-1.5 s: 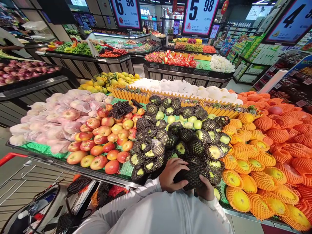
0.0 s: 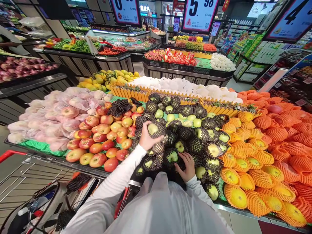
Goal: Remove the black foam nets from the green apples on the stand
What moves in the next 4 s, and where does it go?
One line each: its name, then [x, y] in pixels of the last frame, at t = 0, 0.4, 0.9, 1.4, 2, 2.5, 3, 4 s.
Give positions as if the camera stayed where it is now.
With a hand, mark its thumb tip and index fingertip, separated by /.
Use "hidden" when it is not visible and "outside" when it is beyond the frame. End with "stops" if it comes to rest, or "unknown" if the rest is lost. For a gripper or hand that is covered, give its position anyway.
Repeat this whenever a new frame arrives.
green apple: [159, 114] [159, 114] [160, 113] [160, 113] [165, 107] [179, 144] [180, 146] [184, 155]
left hand: [163, 136]/[152, 123] [157, 140]/[161, 126] [166, 119]/[163, 113] [168, 116]/[164, 108] [169, 114]/[162, 105] [178, 154]/[181, 143] [179, 156]/[181, 146] [126, 116]/[124, 118]
right hand: [175, 163]/[178, 154] [176, 163]/[178, 154] [177, 163]/[178, 154] [178, 162]/[178, 154] [178, 163]/[178, 154] [178, 162]/[178, 155] [179, 163]/[188, 152] [181, 161]/[189, 150]

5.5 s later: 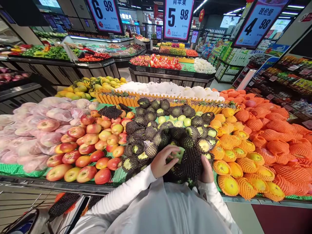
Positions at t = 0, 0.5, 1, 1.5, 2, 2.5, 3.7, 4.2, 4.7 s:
green apple: [178, 154] [178, 154] [178, 154] [178, 154] [178, 154] [178, 154] [179, 165] [177, 170] [180, 166]
black foam net: [190, 164] [191, 162] [192, 161] [182, 179] [186, 177] [180, 172] [180, 164] [177, 166] [180, 165]

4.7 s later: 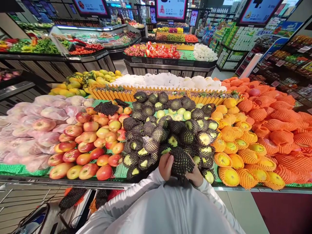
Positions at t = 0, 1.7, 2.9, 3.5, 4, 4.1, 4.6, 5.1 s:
green apple: [179, 162] [187, 163] [155, 146] [138, 104] stops
black foam net: [179, 162] [187, 163] [154, 148] [137, 105] stops
green apple: [160, 114] [160, 114] [160, 114] [160, 114] [160, 114] [162, 113] [160, 111] [171, 142]
left hand: [174, 157]/[179, 160] [182, 181]/[180, 172] [158, 156]/[154, 131] [144, 108]/[133, 101] [162, 108]/[159, 107] [165, 111]/[160, 109] [164, 112]/[158, 108] [173, 150]/[176, 134]
right hand: [185, 175]/[182, 153] [195, 159]/[184, 155] [175, 156]/[174, 140] [168, 159]/[169, 144] [168, 159]/[169, 145] [168, 159]/[169, 145] [168, 159]/[169, 145] [172, 155]/[184, 141]

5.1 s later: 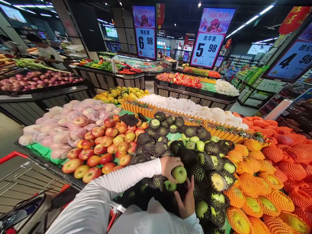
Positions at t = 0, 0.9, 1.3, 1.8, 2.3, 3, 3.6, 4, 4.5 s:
green apple: [179, 174] [182, 183] [183, 184] [182, 184] [185, 193] stops
black foam net: [129, 120] [129, 120] [137, 124] [155, 153] [181, 216] [186, 210] [183, 196] [182, 192] [185, 192]
left hand: [179, 184]/[186, 166] [137, 128]/[134, 126] [137, 127]/[133, 126] [152, 159]/[151, 149] [180, 204]/[182, 190] [184, 196]/[185, 197] [179, 179]/[183, 177] [174, 178]/[181, 174] [173, 185]/[180, 178]
right hand: [176, 189]/[192, 176] [176, 187]/[190, 176] [179, 191]/[186, 176] [181, 192]/[191, 177] [189, 219]/[183, 210] [212, 214]/[193, 195] [192, 193]/[194, 187] [189, 188]/[190, 183] [197, 187]/[196, 182]

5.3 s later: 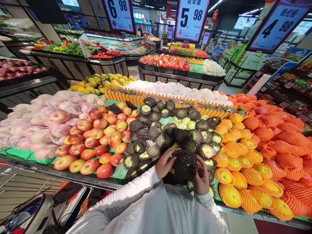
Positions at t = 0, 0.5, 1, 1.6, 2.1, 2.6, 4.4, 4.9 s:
green apple: [183, 165] [183, 166] [184, 164] [178, 167] [181, 171] [182, 178] [186, 172] [187, 173]
black foam net: [183, 166] [183, 167] [184, 163] [178, 168] [180, 172] [182, 179] [185, 175] [186, 174]
left hand: [177, 157]/[181, 150] [172, 157]/[180, 158] [170, 154]/[181, 159] [166, 153]/[177, 156] [176, 157]/[185, 161] [182, 167]/[184, 171] [185, 191]/[188, 162] [183, 192]/[187, 158]
right hand: [193, 168]/[197, 156] [193, 167]/[189, 157] [200, 160]/[190, 160] [191, 167]/[186, 161] [196, 174]/[189, 159] [183, 194]/[181, 161] unknown

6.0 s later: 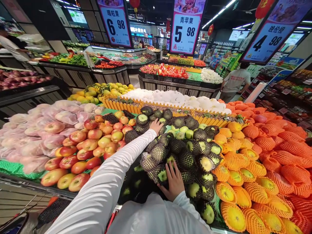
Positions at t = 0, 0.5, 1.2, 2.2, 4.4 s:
green apple: [172, 129] [172, 129] [172, 130] [169, 164] [170, 160]
black foam net: [110, 118] [110, 118] [110, 118] [110, 118] [117, 112]
left hand: [157, 135]/[163, 124] [167, 131]/[171, 125] [174, 136]/[171, 126] [166, 174]/[175, 156] [118, 115]/[117, 114]
right hand: [159, 184]/[166, 164] [159, 184]/[166, 164] [160, 184]/[166, 164] [164, 181]/[177, 164] [162, 179]/[171, 163]

